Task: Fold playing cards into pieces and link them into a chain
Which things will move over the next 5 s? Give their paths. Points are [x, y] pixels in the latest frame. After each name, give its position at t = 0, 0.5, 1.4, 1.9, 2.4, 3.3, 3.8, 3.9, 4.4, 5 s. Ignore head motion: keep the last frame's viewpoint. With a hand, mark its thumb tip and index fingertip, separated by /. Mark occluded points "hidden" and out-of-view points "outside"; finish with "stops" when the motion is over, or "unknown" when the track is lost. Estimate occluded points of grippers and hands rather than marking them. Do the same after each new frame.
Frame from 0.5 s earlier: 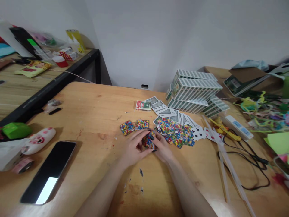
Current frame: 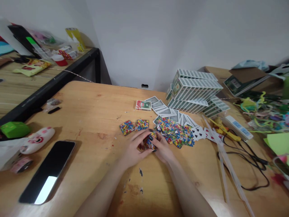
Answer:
folded multicolored card piece: [149, 142] [151, 135] [148, 134] [150, 136] [147, 135] [146, 135] [146, 134] [146, 134] [147, 134] [146, 142]
left hand: [150, 149]/[151, 133] [147, 140]/[145, 127] [147, 142]/[146, 130] [150, 146]/[148, 130] [143, 142]/[144, 128] [143, 141]/[145, 129] [140, 140]/[144, 127] [140, 140]/[144, 127] [144, 139]/[144, 126] [143, 135]/[146, 139]
right hand: [151, 139]/[150, 131] [149, 140]/[153, 128] [150, 139]/[153, 126] [151, 143]/[152, 128] [153, 135]/[150, 130] [152, 135]/[150, 138] [147, 140]/[146, 130] [146, 140]/[146, 130] [149, 138]/[148, 137] [150, 137]/[148, 144]

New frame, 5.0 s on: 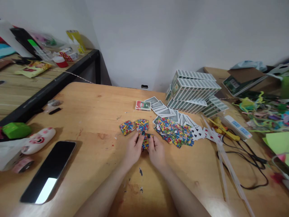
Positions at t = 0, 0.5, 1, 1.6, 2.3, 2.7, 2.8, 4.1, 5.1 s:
folded multicolored card piece: [145, 142] [149, 145] [148, 145] [149, 142] [133, 126] [130, 130] [130, 130] [127, 128] [127, 128]
pair of playing cards with ace of clubs: hidden hidden hidden hidden hidden hidden hidden [169, 125] [150, 127]
left hand: [143, 135]/[145, 138] [147, 135]/[146, 143] [144, 137]/[141, 149] [145, 139]/[141, 151] [127, 125]/[129, 135] [126, 130]/[124, 138] [126, 130]/[123, 138] [163, 133]/[162, 121] [143, 128]/[146, 127]
right hand: [150, 137]/[148, 143] [152, 135]/[152, 146] [152, 135]/[153, 148] [156, 134]/[153, 146] [163, 133]/[166, 127] [161, 131]/[168, 123] [162, 131]/[168, 124] [177, 130]/[173, 129] [155, 132]/[155, 136]

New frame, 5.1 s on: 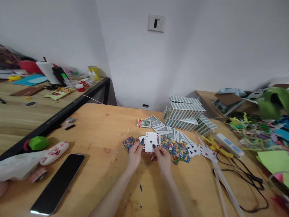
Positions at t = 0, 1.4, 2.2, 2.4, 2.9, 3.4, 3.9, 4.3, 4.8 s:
pair of playing cards with ace of clubs: [150, 142] [146, 149] stops
left hand: [144, 143]/[147, 142] [143, 146]/[145, 148] [142, 146]/[142, 151] [142, 146]/[142, 151] [141, 146]/[141, 151] [141, 146]/[141, 151] [142, 146]/[142, 151] [142, 146]/[141, 152] [137, 146]/[140, 145]
right hand: [155, 147]/[155, 151] [152, 147]/[148, 148] [150, 147]/[148, 151] [150, 147]/[148, 150] [150, 148]/[148, 149] stops

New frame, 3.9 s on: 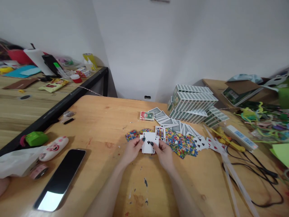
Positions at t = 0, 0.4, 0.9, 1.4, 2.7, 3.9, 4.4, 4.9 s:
left hand: [145, 140]/[145, 146] [145, 140]/[145, 146] [141, 140]/[143, 139] [143, 142]/[145, 139] [143, 139]/[142, 139] [144, 140]/[141, 145] [143, 140]/[140, 144] [142, 145]/[144, 144]

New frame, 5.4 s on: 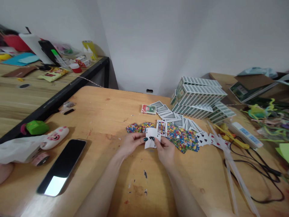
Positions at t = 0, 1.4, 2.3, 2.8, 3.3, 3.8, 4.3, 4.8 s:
pair of playing cards with ace of clubs: [151, 137] [150, 138] [149, 141] [150, 140] [155, 135] [156, 135] [151, 145] [149, 150]
left hand: [148, 140]/[150, 137] [145, 135]/[147, 134] [146, 134]/[143, 140] [145, 135]/[143, 144] [148, 138]/[150, 143] [148, 137]/[149, 141] [146, 142]/[144, 148] [149, 141]/[149, 143]
right hand: [155, 139]/[153, 141] [154, 139]/[151, 140] [150, 142]/[148, 140] [151, 141]/[150, 138] [158, 136]/[157, 135] [157, 137]/[156, 136] [155, 140]/[156, 132] [151, 143]/[150, 146]

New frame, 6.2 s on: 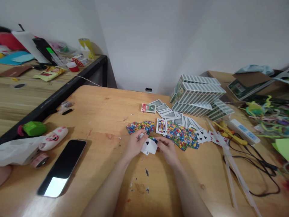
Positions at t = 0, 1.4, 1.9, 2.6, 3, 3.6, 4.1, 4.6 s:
pair of playing cards with ace of clubs: [149, 145] [156, 149] [157, 149] [156, 146] [157, 145] [154, 141] [150, 147] [150, 149]
left hand: [148, 136]/[147, 138] [150, 150]/[156, 152] [150, 151]/[156, 152] [152, 140]/[153, 141] [150, 142]/[156, 140] [149, 135]/[149, 135] [150, 137]/[149, 139] [148, 137]/[147, 141]
right hand: [156, 142]/[152, 141] [158, 140]/[158, 139] [158, 140]/[158, 139] [160, 137]/[160, 136] [161, 136]/[161, 136] [161, 135]/[160, 135] [153, 139]/[153, 142] [155, 144]/[151, 145]

